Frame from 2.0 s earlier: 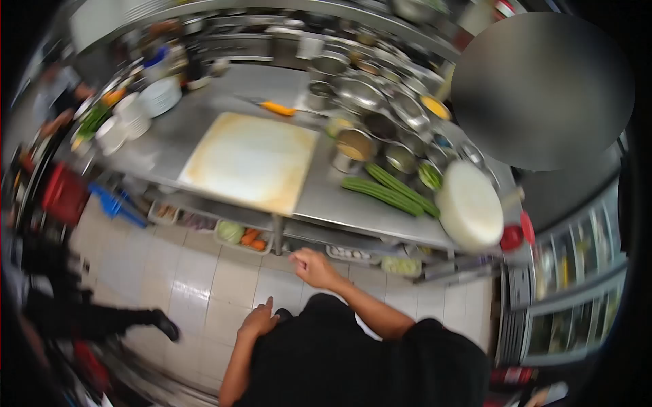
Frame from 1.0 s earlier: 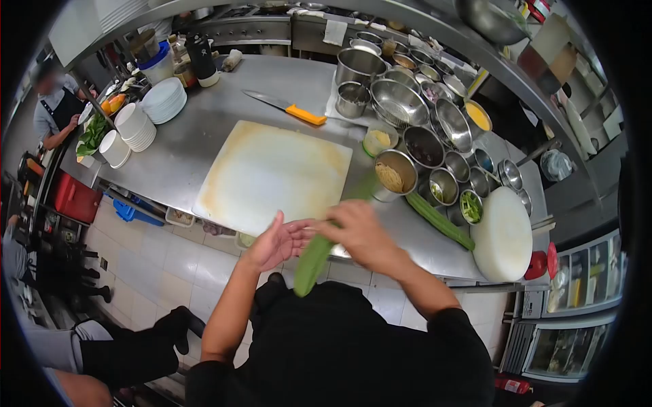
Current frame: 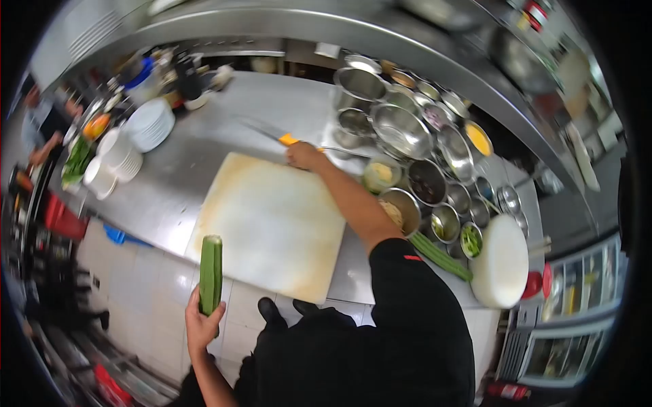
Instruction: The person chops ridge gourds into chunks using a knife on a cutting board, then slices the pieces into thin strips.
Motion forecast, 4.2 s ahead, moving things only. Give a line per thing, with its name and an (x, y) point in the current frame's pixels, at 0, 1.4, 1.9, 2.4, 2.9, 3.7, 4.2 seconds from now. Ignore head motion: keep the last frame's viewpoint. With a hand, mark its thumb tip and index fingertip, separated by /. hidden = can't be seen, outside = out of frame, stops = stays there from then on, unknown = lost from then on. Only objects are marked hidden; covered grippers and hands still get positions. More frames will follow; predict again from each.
knife with orange handle: (280, 137) (288, 135) (288, 135) (288, 135) (288, 135) (276, 134) (349, 196)
green ridge gourd: (211, 280) (333, 266) (418, 306) (391, 295) (322, 253) (224, 262) (243, 235)
left hand: (222, 305)/(208, 282) (284, 249)/(289, 240) (365, 289)/(370, 276) (346, 294)/(352, 276) (305, 275)/(299, 252) (227, 275)/(216, 256) (271, 224)/(263, 206)
right hand: (292, 164)/(293, 161) (427, 339)/(425, 340) (439, 320)/(437, 321) (447, 301)/(442, 294) (494, 303)/(494, 301) (291, 144)/(286, 131) (351, 212)/(347, 204)

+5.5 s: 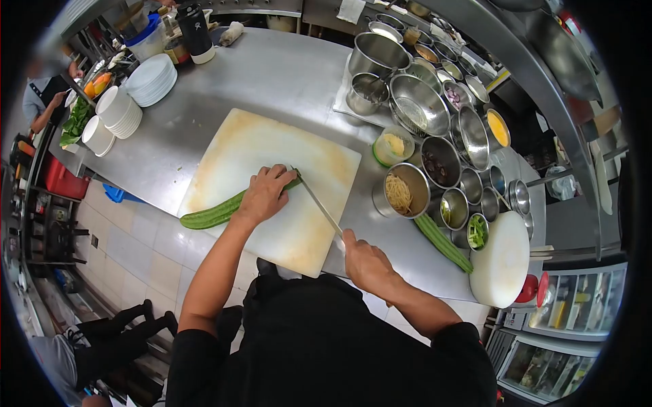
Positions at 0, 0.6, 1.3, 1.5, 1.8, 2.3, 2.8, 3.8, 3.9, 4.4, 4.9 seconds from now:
knife with orange handle: (332, 222) (317, 207) (325, 193) (325, 198) (315, 210) (317, 203) (336, 217) (293, 218) (293, 219) (310, 210) (303, 215)
green ridge gourd: (240, 205) (240, 204) (236, 207) (236, 207) (236, 207) (236, 207) (238, 205) (235, 194) stops
left hand: (282, 194)/(293, 175) (281, 193)/(290, 175) (273, 163)/(271, 167) (289, 161)/(279, 169) (278, 178)/(261, 185) (225, 329)/(199, 317) (229, 224)/(225, 203) (201, 206)/(197, 192) (194, 200)/(188, 186) (192, 204)/(187, 179) (185, 201)/(173, 178)
right hand: (357, 255)/(353, 244) (328, 230)/(329, 222) (338, 228)/(339, 200) (340, 233)/(341, 205) (340, 241)/(337, 216) (345, 242)/(341, 216) (347, 238)/(349, 216) (306, 236)/(315, 227) (306, 238)/(315, 228) (323, 231)/(326, 216) (317, 232)/(324, 227)

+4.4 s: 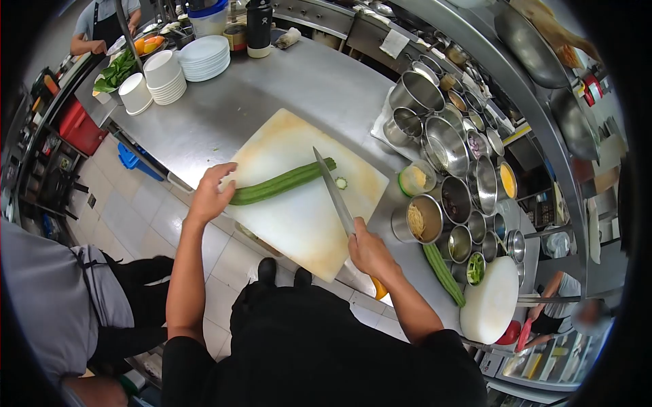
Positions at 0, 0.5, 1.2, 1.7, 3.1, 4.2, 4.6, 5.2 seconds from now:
knife with orange handle: (344, 217) (338, 220) (337, 219) (343, 219) (334, 214) (322, 214) (320, 215) (305, 206)
green ridge gourd: (281, 183) (281, 183) (279, 183) (283, 177) (281, 177) (267, 189) (268, 186) (251, 182)
left hand: (229, 184)/(232, 159) (224, 180)/(219, 154) (281, 193)/(278, 176) (280, 191)/(279, 174) (292, 184)/(301, 168) (267, 201)/(267, 180) (265, 200)/(268, 178) (257, 191)/(246, 162)
right hand: (352, 238)/(356, 226) (348, 237)/(353, 234) (347, 238)/(353, 234) (350, 236)/(356, 234) (348, 234)/(350, 229) (341, 233)/(344, 228) (340, 231)/(342, 227) (322, 221)/(325, 218)

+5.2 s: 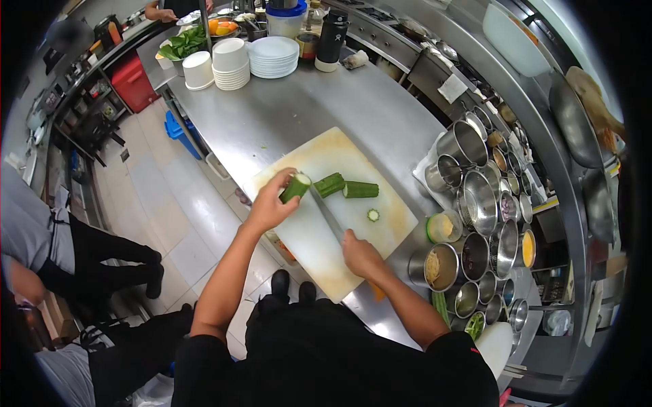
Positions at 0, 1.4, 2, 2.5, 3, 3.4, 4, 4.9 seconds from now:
knife with orange handle: (335, 226) (377, 281) (374, 282) (358, 270) (389, 283) (454, 338) (460, 398) (389, 315)
green ridge gourd: (293, 189) (336, 233) (337, 230) (336, 229) (342, 155) (337, 165) stops
green ridge gourd: (440, 306) (440, 306) (440, 306) (440, 306) (440, 306) (440, 306) (439, 329) (262, 251)
left hand: (296, 199)/(293, 169) (336, 242)/(346, 226) (337, 239)/(348, 226) (334, 238)/(344, 224) (344, 164)/(350, 150) (403, 247)/(422, 239) (434, 338)/(452, 330) (266, 272)/(266, 252)
right hand: (348, 244)/(350, 242) (390, 309)/(387, 301) (387, 311)/(384, 302) (366, 297)/(367, 288) (384, 306)/(387, 309) (434, 350)/(427, 349) (450, 403)/(446, 397) (395, 324)/(393, 327)

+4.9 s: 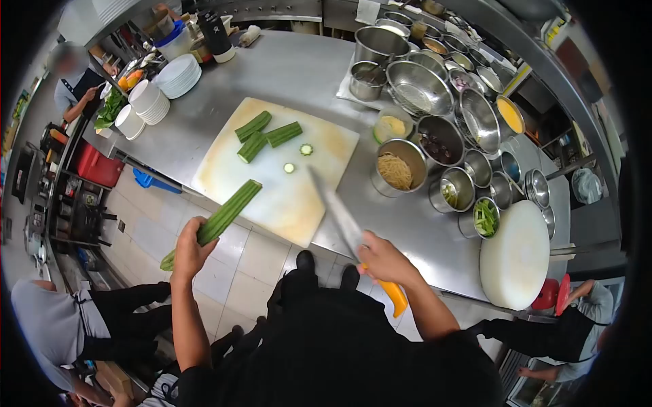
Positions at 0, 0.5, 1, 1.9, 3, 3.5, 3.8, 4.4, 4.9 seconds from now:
knife with orange handle: (351, 234) (338, 198) (346, 203) (345, 204) (349, 191) (334, 203) (320, 205) (316, 196) (305, 193)
green ridge gourd: (213, 226) (242, 188) (258, 187) (259, 186) (249, 183) stops
left hand: (219, 241)/(210, 223) (245, 199)/(237, 181) (298, 179)/(297, 166) (304, 172)/(306, 158) (211, 188)/(203, 164) (240, 205)/(235, 189) (265, 190)/(263, 171) (273, 183)/(272, 162) (268, 185)/(266, 163)
right hand: (362, 242)/(366, 247) (343, 210)/(349, 210) (350, 215)/(358, 219) (362, 231)/(362, 223) (354, 196)/(360, 202) (344, 216)/(350, 215) (336, 221)/(340, 216) (340, 218)/(339, 210) (321, 209)/(323, 204)

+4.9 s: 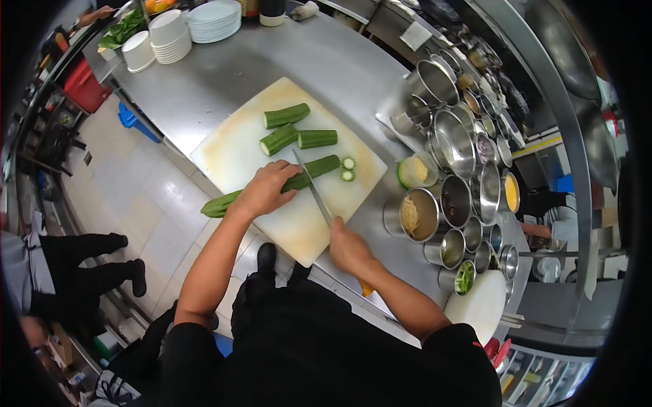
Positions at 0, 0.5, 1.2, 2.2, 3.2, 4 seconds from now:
knife with orange handle: (325, 213) (330, 227) (309, 222) (316, 226) (291, 213) (368, 196)
green ridge gourd: (270, 187) (279, 184) (280, 182) (255, 182) (251, 178) (239, 155)
left hand: (291, 193)/(296, 168) (272, 198)/(277, 177) (267, 199)/(273, 177) (259, 191)/(259, 171) (252, 187)/(255, 167) (273, 178)/(275, 167)
right hand: (337, 236)/(340, 231) (352, 256)/(351, 248) (322, 243)/(323, 238) (332, 249)/(336, 245) (307, 240)/(309, 234) (360, 212)/(369, 207)

